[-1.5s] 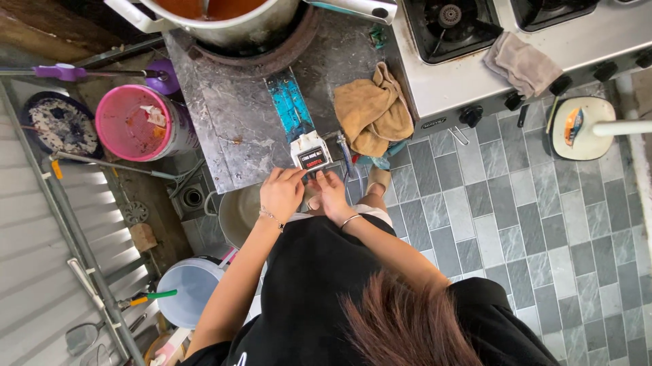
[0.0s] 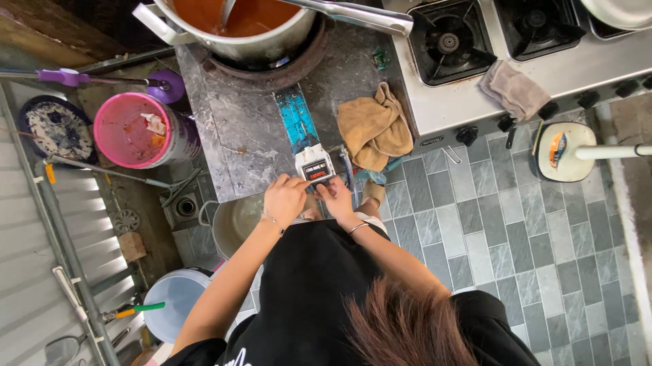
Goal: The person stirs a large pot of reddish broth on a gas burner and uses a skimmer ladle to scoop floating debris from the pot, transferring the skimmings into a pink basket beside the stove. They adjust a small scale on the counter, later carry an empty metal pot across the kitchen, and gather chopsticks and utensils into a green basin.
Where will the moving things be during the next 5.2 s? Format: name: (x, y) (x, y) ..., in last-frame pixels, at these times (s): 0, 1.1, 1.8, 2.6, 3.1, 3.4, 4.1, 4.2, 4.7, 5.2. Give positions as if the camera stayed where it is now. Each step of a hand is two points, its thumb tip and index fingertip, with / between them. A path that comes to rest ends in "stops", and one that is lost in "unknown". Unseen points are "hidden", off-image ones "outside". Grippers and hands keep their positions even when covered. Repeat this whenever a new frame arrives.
steel skimmer ladle: (311, 4) (311, 4) (287, 13) outside outside (283, 24) outside outside outside (304, 28)
left hand: (303, 192)/(308, 184) (321, 191)/(323, 191) (317, 185)/(323, 194) (324, 187)/(323, 196) (318, 191)/(319, 194) (306, 199)/(308, 193) (284, 208)/(293, 199) (286, 207)/(295, 198) (287, 211)/(296, 202) (291, 219)/(295, 209)
right hand: (319, 185)/(322, 183) (378, 76)/(415, 20) (355, 37)/(351, 12) outside outside outside/(325, 1) outside outside outside (373, 75)/(365, 73)

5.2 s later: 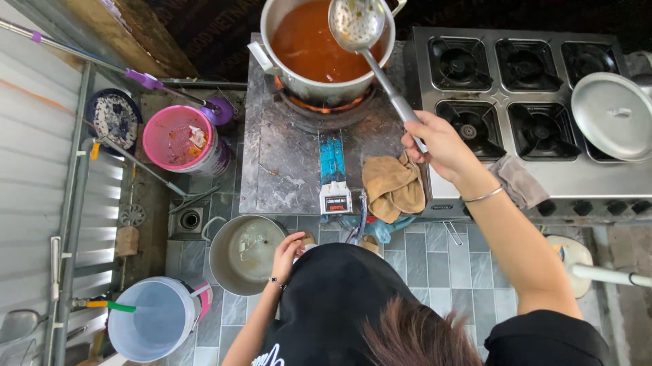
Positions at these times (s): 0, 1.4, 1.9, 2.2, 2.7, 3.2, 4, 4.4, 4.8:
steel skimmer ladle: (378, 71) (349, 72) (381, 25) (385, 33) (364, 70) (364, 39) (407, 33) (383, 32) (365, 71)
left hand: (298, 241)/(304, 234) (292, 239)/(295, 231) (296, 237)/(299, 230) (294, 239)/(298, 232) (293, 240)/(296, 232) (290, 242)/(293, 234) (293, 242)/(297, 234) (294, 244)/(298, 236) (287, 250)/(290, 242)
right hand: (408, 124)/(402, 123) (395, 74)/(387, 81) (424, 48)/(415, 41) (417, 60)/(418, 40) (393, 54)/(383, 60) (424, 23)/(408, 29) (460, 49)/(465, 43) (418, 57)/(421, 35) (390, 70)/(386, 67)

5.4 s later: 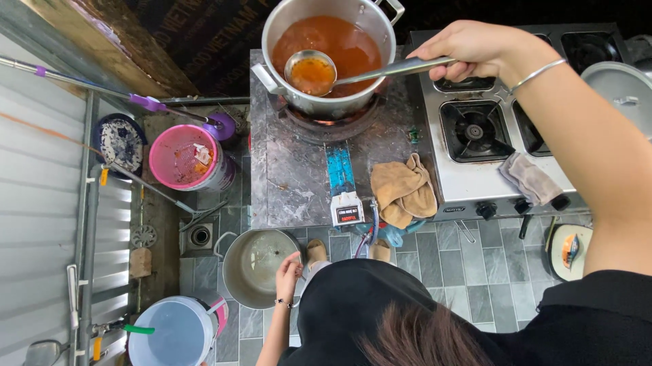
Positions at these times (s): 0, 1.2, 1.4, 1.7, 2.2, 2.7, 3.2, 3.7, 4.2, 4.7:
steel skimmer ladle: (365, 76) (369, 112) (290, 104) (153, 154) (203, 156) (185, 169) (173, 173) (378, 84) (425, 77) (377, 76)
left hand: (296, 261)/(299, 252) (310, 259)/(313, 252) (306, 268)/(308, 261) (289, 294)/(292, 287) (290, 310)/(291, 303) (294, 306)/(295, 299) (257, 281)/(260, 273) (280, 245)/(284, 236) (306, 243)/(310, 235) (306, 262)/(309, 254)
right hand: (423, 54)/(410, 64) (405, 153)/(389, 154) (322, 169)/(312, 160) (197, 176)/(197, 176) (222, 183)/(225, 174) (208, 203)/(210, 198) (242, 204)/(229, 211) (383, 171)/(374, 162) (428, 161)/(419, 156) (413, 108)/(417, 106)

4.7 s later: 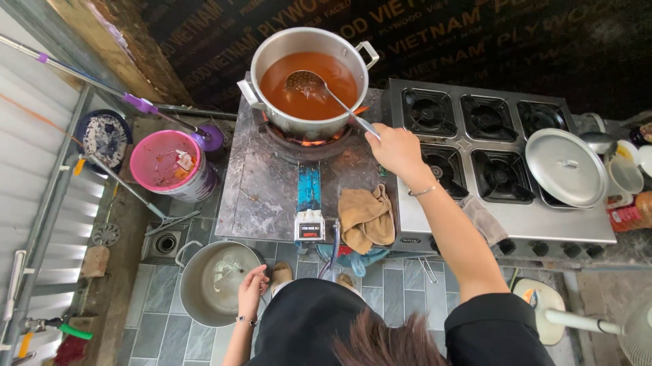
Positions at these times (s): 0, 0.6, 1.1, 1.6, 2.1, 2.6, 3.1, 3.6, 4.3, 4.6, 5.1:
steel skimmer ladle: (341, 104) (372, 114) (369, 138) (363, 144) (370, 150) (419, 146) (436, 170) (437, 179) stops
left hand: (261, 274)/(266, 266) (283, 274)/(287, 266) (290, 271)/(294, 264) (288, 274)/(293, 267) (288, 274)/(293, 267) (291, 272)/(295, 265) (292, 269)/(297, 263) (291, 268)/(296, 262) (297, 256)/(301, 249) (299, 261)/(303, 255) (305, 254)/(311, 248)
right hand: (369, 135)/(374, 135) (392, 171)/(398, 159) (386, 200)/(390, 185) (376, 207)/(381, 192) (375, 214)/(381, 200) (407, 213)/(415, 202) (432, 215)/(444, 204) (427, 220)/(451, 212) (367, 246)/(365, 241) (365, 249)/(364, 243) (364, 251)/(363, 247)

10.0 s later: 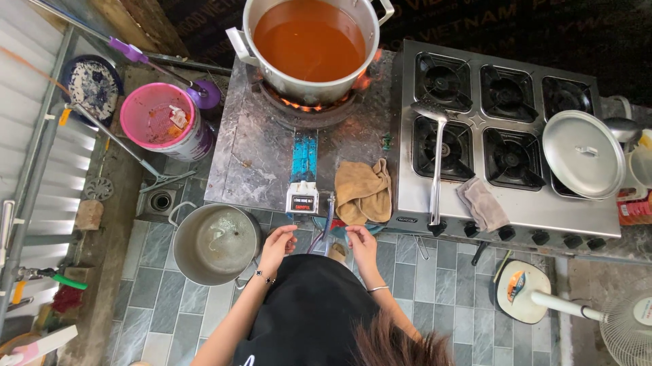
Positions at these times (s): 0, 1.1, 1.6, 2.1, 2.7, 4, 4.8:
orange faucet lever: (17, 292) (17, 292) (17, 292) (17, 292) (17, 292) (17, 292) (44, 268)
left hand: (289, 234)/(296, 229) (209, 342)/(205, 336) (189, 364)/(187, 355) outside outside outside (206, 343)/(207, 341)
right hand: (349, 231)/(347, 229) (299, 216)/(297, 217) (295, 256)/(293, 256) (242, 309)/(241, 309) (239, 305)/(236, 305) (28, 286)/(29, 285) (73, 276)/(69, 274)

